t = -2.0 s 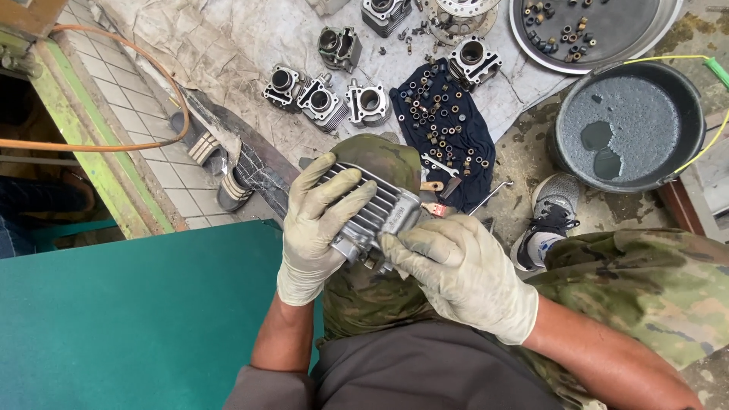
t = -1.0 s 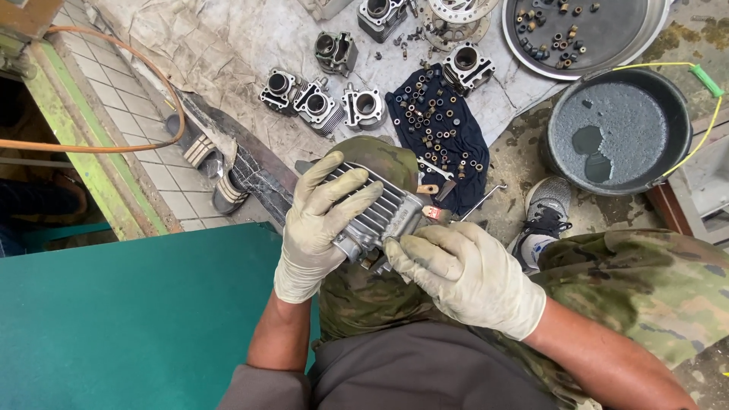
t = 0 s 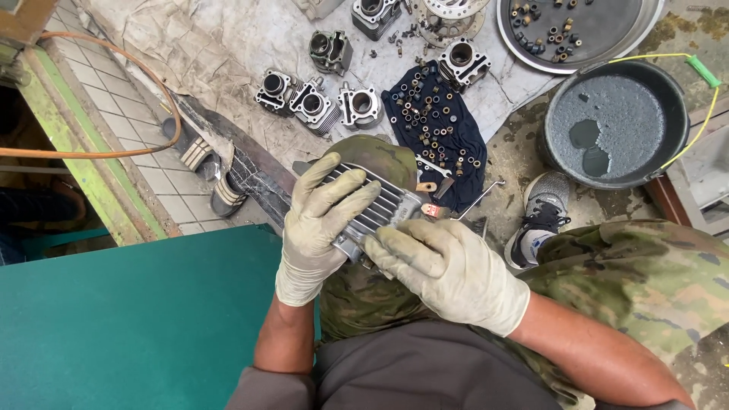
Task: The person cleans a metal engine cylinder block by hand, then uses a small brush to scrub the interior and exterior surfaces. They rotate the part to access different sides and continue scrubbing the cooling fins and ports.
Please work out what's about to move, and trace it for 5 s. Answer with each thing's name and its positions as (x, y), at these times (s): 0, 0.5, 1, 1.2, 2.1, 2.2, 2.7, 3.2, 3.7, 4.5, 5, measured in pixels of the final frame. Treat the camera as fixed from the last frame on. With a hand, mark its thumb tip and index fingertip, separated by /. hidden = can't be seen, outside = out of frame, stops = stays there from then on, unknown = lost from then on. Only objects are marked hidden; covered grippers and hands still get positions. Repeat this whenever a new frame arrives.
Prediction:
small piece of sandpaper: (380, 264) (393, 254) hidden hidden (392, 239) (386, 249) (404, 223) (406, 219) (383, 248) (394, 237) (401, 228)
left hand: (376, 234)/(375, 188) (370, 241)/(375, 193) (363, 234)/(361, 191) (364, 227)/(359, 189) (365, 226)/(362, 195) (367, 224)/(365, 194) (358, 216)/(351, 188) (359, 217)/(355, 190) (372, 220)/(360, 188) (352, 209)/(347, 184) (358, 209)/(352, 184)
right hand: (402, 267)/(372, 252) (399, 257)/(389, 254) (409, 235)/(399, 225) (420, 223)/(404, 206) (407, 234)/(403, 211) (394, 242)/(377, 237) (409, 221)/(397, 212) (405, 223)/(398, 214) (399, 245)/(376, 236) (400, 235)/(389, 217) (405, 226)/(396, 211)

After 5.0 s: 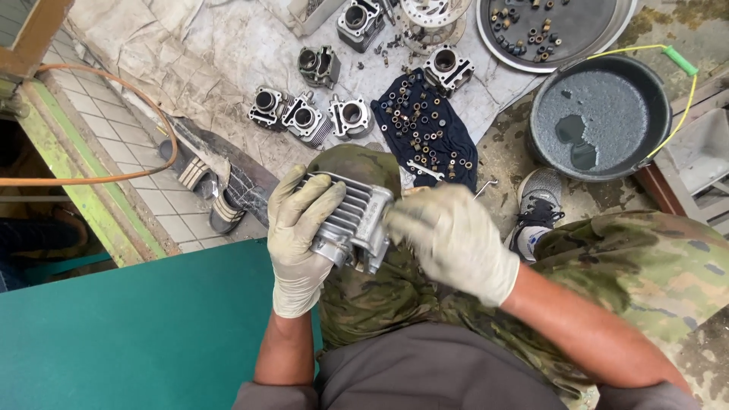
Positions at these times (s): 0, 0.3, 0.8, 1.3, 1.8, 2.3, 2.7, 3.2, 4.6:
small piece of sandpaper: (393, 231) (393, 228) (394, 223) (394, 218) (386, 209) (391, 213) (374, 254) (386, 211) hidden
left hand: (350, 215)/(342, 191) (358, 225)/(350, 192) (359, 220)/(348, 190) (351, 220)/(340, 186) (353, 214)/(345, 185) (343, 203)/(336, 178) (345, 206)/(335, 181) (360, 223)/(352, 192) (354, 234)/(348, 196)
right hand: (397, 229)/(387, 215) (404, 204)/(395, 189) (400, 208)/(381, 194) (417, 221)/(393, 202) (409, 217)/(381, 192) (406, 220)/(381, 204) (394, 230)/(375, 216) (407, 222)/(382, 192) (401, 222)/(377, 193)

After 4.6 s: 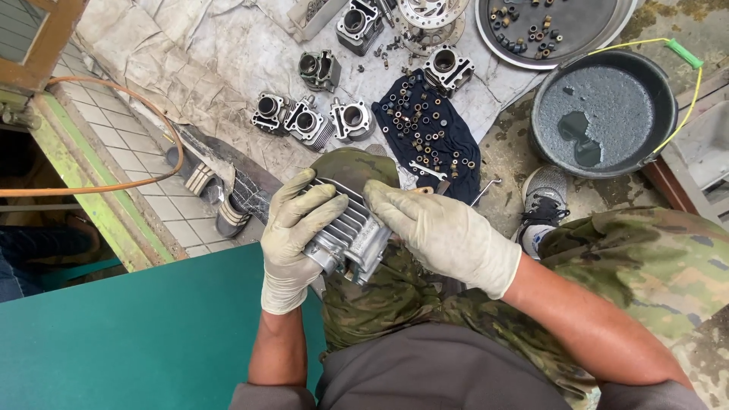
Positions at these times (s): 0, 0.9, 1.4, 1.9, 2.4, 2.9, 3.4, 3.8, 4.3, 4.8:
finned silver engine cylinder block: (343, 230) (342, 230) (345, 230) (345, 231) (345, 229) (346, 230) (347, 230) (346, 229) (325, 202) (328, 200)
left hand: (350, 238)/(343, 200) (350, 235)/(343, 202) (351, 233)/(344, 200) (353, 230)/(344, 199) (352, 231)/(345, 200) (351, 229)/(345, 199) (353, 227)/(344, 197) (352, 226)/(343, 197) (308, 188)/(303, 162) (303, 194)/(310, 157)
right hand: (398, 225)/(373, 196) (388, 229)/(372, 196) (395, 223)/(374, 194) (401, 222)/(380, 200) (400, 211)/(381, 190) (396, 210)/(372, 187) (405, 217)/(383, 195) (407, 215)/(385, 197) (422, 196)/(397, 182) (393, 220)/(371, 197)

